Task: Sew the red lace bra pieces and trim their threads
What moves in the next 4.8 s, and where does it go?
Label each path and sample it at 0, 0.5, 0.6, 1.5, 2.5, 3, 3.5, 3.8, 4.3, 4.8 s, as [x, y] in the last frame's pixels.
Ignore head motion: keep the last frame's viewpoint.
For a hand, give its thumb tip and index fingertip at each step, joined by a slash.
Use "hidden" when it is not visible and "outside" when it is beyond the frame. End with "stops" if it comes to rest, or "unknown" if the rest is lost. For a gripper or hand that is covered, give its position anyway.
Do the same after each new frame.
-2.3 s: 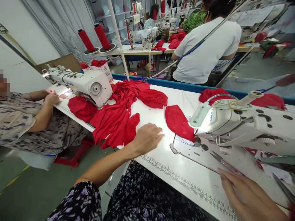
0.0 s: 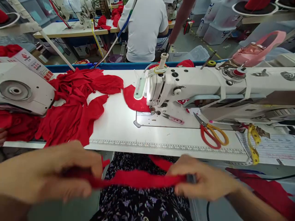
long red fabric band with flared ends: [137, 179] [147, 148] [147, 150] [143, 147] [142, 147] [142, 147] [143, 147] [142, 147] [141, 144] [150, 138]
right hand: [176, 190]/[168, 188] [183, 147]/[168, 140] [182, 145]/[168, 138] [148, 147]/[147, 138] [148, 149]/[144, 143] [149, 149]/[145, 145] [149, 151]/[145, 145] [149, 151]/[145, 145] [151, 148]/[145, 140] [156, 140]/[154, 128]

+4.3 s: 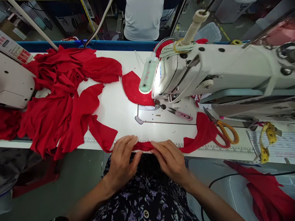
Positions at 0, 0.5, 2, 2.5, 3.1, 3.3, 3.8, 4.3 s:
long red fabric band with flared ends: [144, 146] [157, 141] [154, 141] [140, 132] [142, 134] [145, 133] [139, 128] [139, 131]
left hand: [138, 150]/[139, 137] [155, 142]/[152, 145] [155, 138]/[151, 128] [136, 126]/[136, 127] [141, 129]/[140, 130] [145, 131]/[145, 130] [134, 121]/[132, 122] [135, 126]/[135, 127]
right hand: [156, 150]/[150, 142] [163, 143]/[162, 128] [154, 144]/[158, 142] [144, 132]/[145, 123] [143, 130]/[142, 128] [145, 127]/[145, 131] [219, 133]/[218, 129] unknown

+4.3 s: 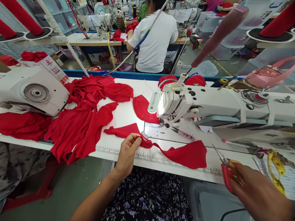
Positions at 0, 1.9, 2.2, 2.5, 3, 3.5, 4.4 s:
long red fabric band with flared ends: [146, 143] [143, 146] [145, 150] [148, 144] [158, 150] [156, 156] [154, 155]
scissors with red and yellow handles: hidden [227, 160] [234, 159] stops
left hand: [142, 138]/[142, 139] [135, 142]/[134, 142] [136, 145]/[137, 145] [140, 143]/[139, 134] [145, 159]/[149, 147] [153, 171]/[157, 157] [142, 152]/[149, 154]

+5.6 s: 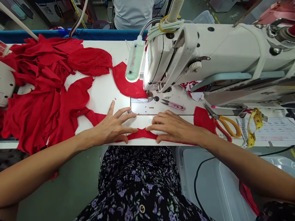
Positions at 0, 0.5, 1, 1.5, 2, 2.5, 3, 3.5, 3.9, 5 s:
long red fabric band with flared ends: [142, 133] [142, 133] [142, 133] [139, 131] [142, 122] [148, 113] [148, 107] [148, 107] [146, 103] [146, 103]
left hand: [130, 139]/[138, 131] [126, 140]/[136, 130] [125, 140]/[136, 130] [123, 143]/[129, 137] [136, 136]/[138, 130] [148, 135]/[147, 115] [147, 124]/[149, 109] [141, 107]/[138, 108] [140, 103]/[140, 102] [132, 106]/[143, 103]
right hand: [156, 143]/[147, 132] [155, 141]/[149, 132] [158, 142]/[147, 131] [153, 140]/[144, 135] [155, 128]/[145, 124] [158, 119]/[155, 110] [152, 111]/[150, 105] [149, 108]/[151, 105] [152, 104]/[150, 105] [156, 109]/[146, 102]

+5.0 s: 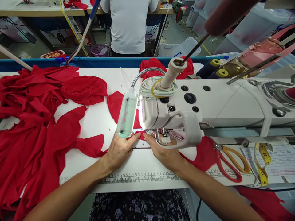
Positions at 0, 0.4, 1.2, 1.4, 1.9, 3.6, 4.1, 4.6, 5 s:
red bra cup piece: [120, 109] [120, 109] [120, 109] [120, 109] [120, 109] hidden [126, 125] [117, 116] [117, 116]
left hand: [127, 140]/[139, 137] [128, 140]/[140, 137] [135, 141]/[140, 137] [134, 140]/[141, 137] [128, 139]/[141, 134] unknown
right hand: [153, 141]/[143, 133] [154, 142]/[142, 132] [158, 143]/[142, 132] [157, 143]/[143, 132] [153, 141]/[143, 133] [147, 140]/[144, 137] stops

